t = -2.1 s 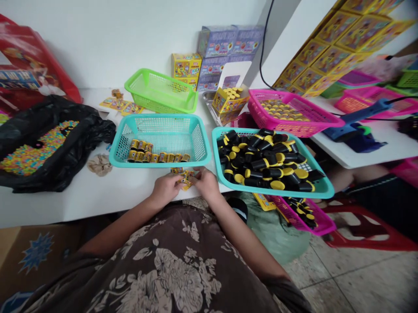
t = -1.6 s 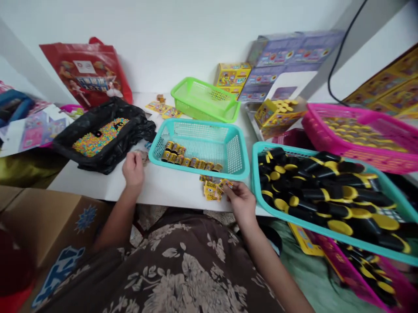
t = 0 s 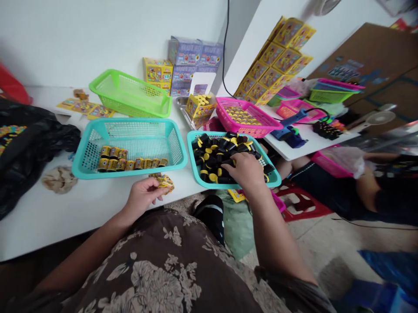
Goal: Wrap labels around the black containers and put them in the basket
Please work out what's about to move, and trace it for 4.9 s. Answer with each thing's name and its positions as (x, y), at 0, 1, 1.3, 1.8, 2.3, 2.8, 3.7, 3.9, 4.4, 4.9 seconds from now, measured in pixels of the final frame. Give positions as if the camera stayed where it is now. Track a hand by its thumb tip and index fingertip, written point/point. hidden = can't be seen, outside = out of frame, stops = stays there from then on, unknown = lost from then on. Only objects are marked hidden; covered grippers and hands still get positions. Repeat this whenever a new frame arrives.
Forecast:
yellow printed label sleeve: (165, 182) (170, 187) (167, 186) (168, 191) (168, 192) (169, 192) (172, 190) (172, 192) stops
black container with yellow lid: hidden (186, 186) (180, 190) (182, 187) (181, 191) (180, 191) (177, 198) (179, 198) stops
left hand: (168, 188)/(159, 194) (175, 194)/(167, 193) (173, 196)/(168, 194) (170, 195)/(163, 201) (172, 200)/(167, 201) (171, 198)/(167, 201) (170, 192)/(169, 197) (170, 195)/(164, 197) (166, 193)/(165, 199) (165, 193)/(165, 196)
right hand: (224, 163)/(230, 161) (188, 189)/(187, 184) (181, 191)/(181, 188) (181, 187)/(183, 183) (181, 190)/(181, 188) (179, 192)/(181, 189) (174, 199)/(177, 200) (177, 199)/(178, 195) (180, 192)/(182, 193) (179, 196)/(183, 196)

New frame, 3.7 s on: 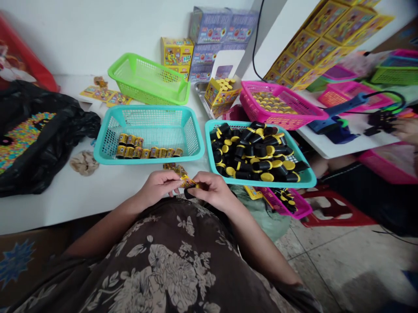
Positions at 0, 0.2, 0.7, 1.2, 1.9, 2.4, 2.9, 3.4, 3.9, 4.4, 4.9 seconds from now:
black container with yellow lid: (191, 190) (194, 190) (198, 188) (198, 191) (192, 188) (188, 183) (188, 183) (187, 183) (189, 181) (184, 177) (186, 177)
left hand: (185, 183)/(183, 188) (184, 186)/(179, 188) (180, 184)/(179, 189) (179, 183)/(179, 187) (189, 193)/(186, 189) (191, 190)/(188, 182) (185, 180)/(187, 181) (183, 176)/(185, 180) (182, 171)/(186, 177) (184, 172)/(184, 172) (185, 170)/(188, 174)
right hand: (189, 190)/(192, 192) (192, 191)/(193, 187) (195, 184)/(197, 185) (194, 188)/(198, 188) (187, 184)/(194, 185) (182, 182)/(189, 181) (186, 186)/(180, 172) (184, 189)/(182, 176) (188, 185)/(189, 173) (189, 185)/(185, 176) (192, 184)/(186, 175)

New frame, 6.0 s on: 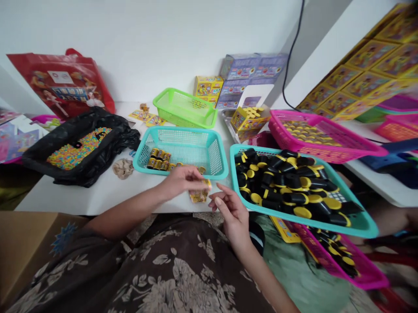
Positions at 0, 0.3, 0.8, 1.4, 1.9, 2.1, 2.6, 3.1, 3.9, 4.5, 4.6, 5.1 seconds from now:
yellow printed label sleeve: (204, 185) (196, 178) (184, 167) (174, 158) stops
black container with yellow lid: (206, 185) (197, 178) (185, 167) (174, 158) stops
left hand: (207, 183)/(200, 180) (181, 152)/(179, 148) (197, 170)/(188, 173) (197, 187)/(194, 188) (200, 187)/(193, 191) (201, 197)/(197, 204) (202, 193)/(198, 192) (205, 194)/(198, 197) (205, 194)/(196, 192) (198, 189)/(192, 190) stops
right hand: (216, 199)/(215, 188) (203, 204)/(203, 202) (209, 197)/(208, 200) (202, 204)/(202, 201) (209, 194)/(208, 199) (207, 193)/(205, 202) (205, 192)/(206, 198) (207, 191)/(207, 197) (205, 190)/(207, 194) (202, 189)/(204, 193) (202, 189)/(204, 192) (208, 188)/(206, 190)

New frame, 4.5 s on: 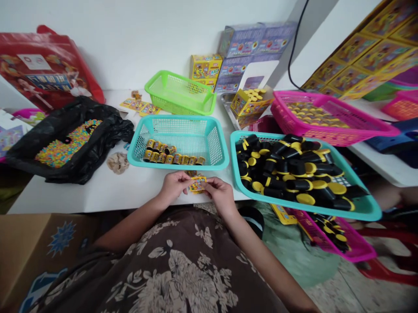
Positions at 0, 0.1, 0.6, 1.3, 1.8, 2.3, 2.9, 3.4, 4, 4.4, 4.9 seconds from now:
yellow printed label sleeve: (198, 183) (197, 183) (196, 183) (201, 181) (195, 182) (199, 183) (200, 191) (200, 193) (198, 191) stops
black container with yellow lid: hidden hidden (242, 146) (251, 141) (239, 153) (224, 169) (204, 182) (201, 183) (203, 180) (203, 182) (200, 185)
left hand: (197, 181)/(191, 182) (195, 180)/(190, 183) (194, 182)/(190, 183) (201, 186)/(193, 192) (196, 187)/(185, 190) (202, 189)/(190, 189) (207, 196)/(196, 194) (204, 198)/(202, 191) (203, 194)/(203, 186) (202, 194)/(202, 185) (199, 184)/(199, 183)
right hand: (200, 181)/(203, 184) (201, 181)/(203, 183) (207, 180)/(205, 182) (252, 149)/(251, 150) (246, 141)/(243, 141) (225, 162)/(225, 159) (202, 177)/(207, 177) (200, 180)/(208, 179) (206, 178)/(213, 175) (204, 180)/(209, 179) (202, 181)/(204, 183)

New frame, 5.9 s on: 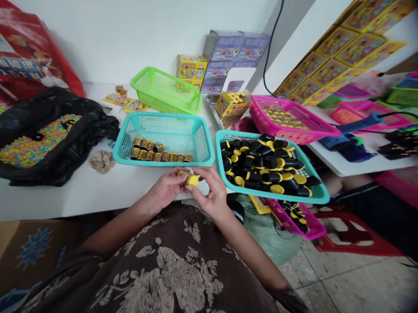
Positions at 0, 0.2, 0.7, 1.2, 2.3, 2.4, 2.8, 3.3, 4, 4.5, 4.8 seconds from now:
yellow printed label sleeve: (185, 177) (189, 176) (190, 177) (193, 177) (186, 161) (182, 151) (169, 147) stops
black container with yellow lid: (189, 178) (191, 179) (191, 178) (193, 179) (189, 160) (184, 150) (169, 147) stops
yellow printed label sleeve: hidden hidden hidden hidden hidden (186, 181) (186, 181) (186, 181) (186, 181) (187, 176) (179, 175)
left hand: (187, 176)/(186, 173) (187, 170)/(190, 172) (189, 168)/(192, 172) (192, 172)/(194, 173) (178, 171)/(187, 178) (177, 172)/(181, 178) (152, 147)/(154, 150) (158, 148)/(156, 149) (184, 176)/(180, 180) (184, 176)/(181, 180) (177, 173)/(173, 178)
right hand: (188, 187)/(189, 172) (191, 187)/(190, 173) (194, 185)/(192, 172) (195, 186)/(195, 173) (188, 164)/(189, 156) (181, 151)/(183, 146) (165, 145)/(169, 148) (164, 143)/(168, 147) (191, 183)/(193, 181) (191, 179)/(190, 172) (195, 176)/(192, 175)

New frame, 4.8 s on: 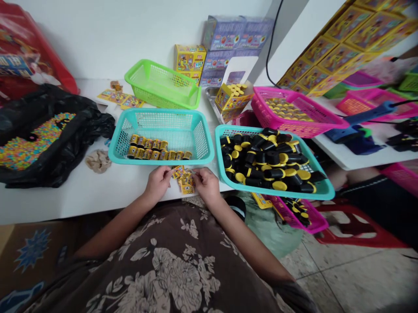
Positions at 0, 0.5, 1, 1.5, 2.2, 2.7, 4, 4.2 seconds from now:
yellow printed label sleeve: (178, 174) (174, 183) (193, 186) (190, 175) (189, 177) (194, 176) (190, 178) (190, 177)
black container with yellow lid: hidden hidden hidden hidden (248, 172) (248, 168) (200, 179) (198, 178)
left hand: (175, 172)/(171, 177) (172, 178)/(167, 182) (191, 181)/(187, 185) (192, 182)/(186, 190) (193, 185)/(182, 190) (197, 186)/(184, 190) (199, 189)/(194, 188) (199, 188)/(194, 188)
right hand: (195, 175)/(192, 173) (185, 181)/(187, 168) (196, 187)/(198, 190) (234, 170)/(233, 169) (252, 175)/(240, 170) (248, 171)/(245, 169) (200, 168)/(205, 172) (201, 168)/(206, 171)

